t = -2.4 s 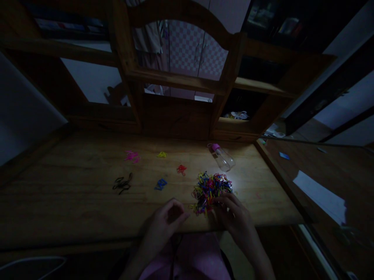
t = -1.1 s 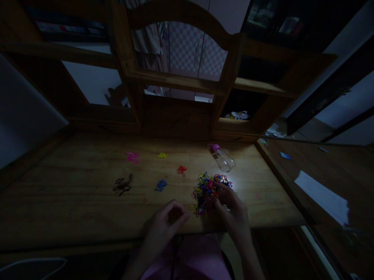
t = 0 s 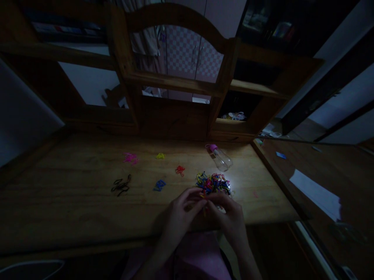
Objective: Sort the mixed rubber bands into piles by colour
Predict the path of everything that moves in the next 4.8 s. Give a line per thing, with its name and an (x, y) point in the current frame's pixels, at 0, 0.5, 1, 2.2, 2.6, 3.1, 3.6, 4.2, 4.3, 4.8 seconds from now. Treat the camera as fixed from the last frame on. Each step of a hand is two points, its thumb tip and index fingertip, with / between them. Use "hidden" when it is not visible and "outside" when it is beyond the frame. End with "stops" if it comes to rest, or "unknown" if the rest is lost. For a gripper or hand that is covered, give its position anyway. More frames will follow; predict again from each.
left hand: (205, 201)/(202, 193) (204, 198)/(204, 192) (201, 200)/(201, 193) (182, 195)/(183, 193) (178, 176)/(179, 169) (196, 204)/(194, 206) (198, 202)/(199, 207) stops
right hand: (209, 202)/(208, 201) (210, 202)/(208, 199) (212, 202)/(211, 202) (199, 150)/(197, 151) (232, 181)/(229, 182) (232, 196)/(229, 194) (219, 196)/(217, 191) (214, 204)/(216, 200) (214, 202)/(215, 201) (219, 197)/(218, 198)

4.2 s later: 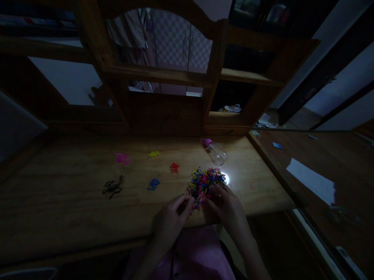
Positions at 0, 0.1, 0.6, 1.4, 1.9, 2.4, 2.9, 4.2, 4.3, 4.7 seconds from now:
pink rubber band: hidden hidden (212, 191) (200, 197) (162, 185) (119, 167) (124, 154) hidden hidden hidden
red rubber band: hidden hidden hidden (201, 197) (200, 196) (197, 186) (174, 166) hidden hidden hidden
left hand: (193, 200)/(194, 205) (193, 200)/(194, 205) (193, 200)/(194, 206) (194, 200)/(200, 199) (161, 188)/(161, 185) (120, 168)/(119, 165) (127, 151)/(130, 150) (154, 160)/(158, 156) (157, 163)/(161, 160) (191, 200)/(193, 203)
right hand: (210, 199)/(212, 195) (209, 197)/(211, 196) (214, 192)/(213, 193) (202, 200)/(201, 200) (201, 193)/(201, 191) (196, 191)/(196, 188) (178, 169)/(176, 168) (236, 190)/(233, 187) (234, 191)/(231, 188) (220, 187)/(215, 181)

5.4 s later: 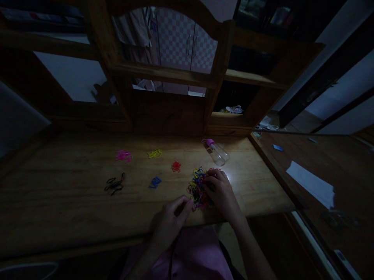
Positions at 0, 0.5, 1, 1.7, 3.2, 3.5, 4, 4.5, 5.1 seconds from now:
blue rubber band: hidden hidden (202, 189) (200, 194) (200, 196) (200, 199) (201, 199) (201, 198) (200, 194)
left hand: (192, 202)/(193, 211) (193, 203)/(192, 212) (199, 193)/(199, 190) (198, 193)/(199, 194) (200, 197)/(197, 195) (199, 197)/(196, 194) (199, 196)/(198, 193) (200, 198)/(198, 195) (199, 194)/(197, 190)
right hand: (205, 184)/(202, 181) (212, 182)/(212, 182) (208, 190)/(206, 188) (203, 197)/(205, 194) (205, 199)/(204, 198) (206, 200)/(205, 198) (205, 200)/(202, 194) stops

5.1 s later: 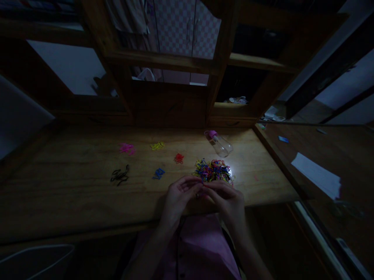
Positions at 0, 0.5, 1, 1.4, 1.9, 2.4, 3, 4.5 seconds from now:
blue rubber band: (203, 184) (202, 184) (172, 175) (159, 172) (159, 173) (159, 173) hidden hidden
red rubber band: (205, 184) (204, 184) (209, 183) (204, 181) (178, 157) hidden hidden hidden
left hand: (202, 184)/(200, 180) (202, 187)/(200, 180) (173, 180)/(172, 170) (157, 177)/(157, 171) (156, 176)/(157, 171) (156, 177)/(158, 172) (154, 176)/(157, 172) (204, 180)/(204, 174)
right hand: (206, 189)/(205, 186) (204, 190)/(204, 187) (211, 183)/(210, 182) (207, 180)/(205, 184) (181, 158)/(179, 160) (218, 151)/(217, 151) (198, 176)/(191, 171) (206, 176)/(203, 175)

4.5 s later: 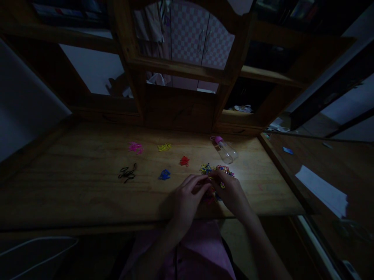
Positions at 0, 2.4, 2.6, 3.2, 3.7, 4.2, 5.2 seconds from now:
small bunch of yellow rubber bands: hidden (216, 179) (216, 179) (213, 176) (206, 182) (197, 190) (197, 188)
right hand: (212, 180)/(209, 179) (216, 182)/(217, 181) (216, 182)/(216, 180) (213, 179)/(213, 178) (205, 187)/(203, 183) (213, 189)/(206, 182) (205, 193)/(204, 195)

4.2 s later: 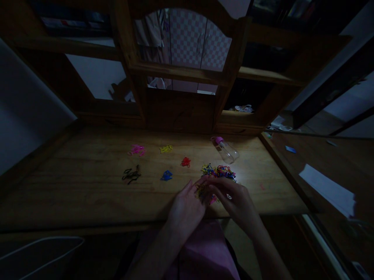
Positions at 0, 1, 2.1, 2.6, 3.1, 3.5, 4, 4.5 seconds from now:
small bunch of yellow rubber bands: (199, 190) (199, 188) (166, 149) stops
left hand: (202, 189)/(212, 188) (208, 204)/(214, 201) (152, 135)/(164, 138) (179, 156)/(182, 153) (205, 178)/(209, 175) (209, 178)/(211, 177) (207, 177)/(209, 178) (205, 180)/(207, 179)
right hand: (214, 188)/(208, 182) (206, 193)/(206, 195) (245, 184)/(242, 184) (251, 184)/(248, 183) (245, 183)/(242, 182) (248, 185)/(245, 184) (227, 179)/(228, 177) (228, 176)/(226, 176)

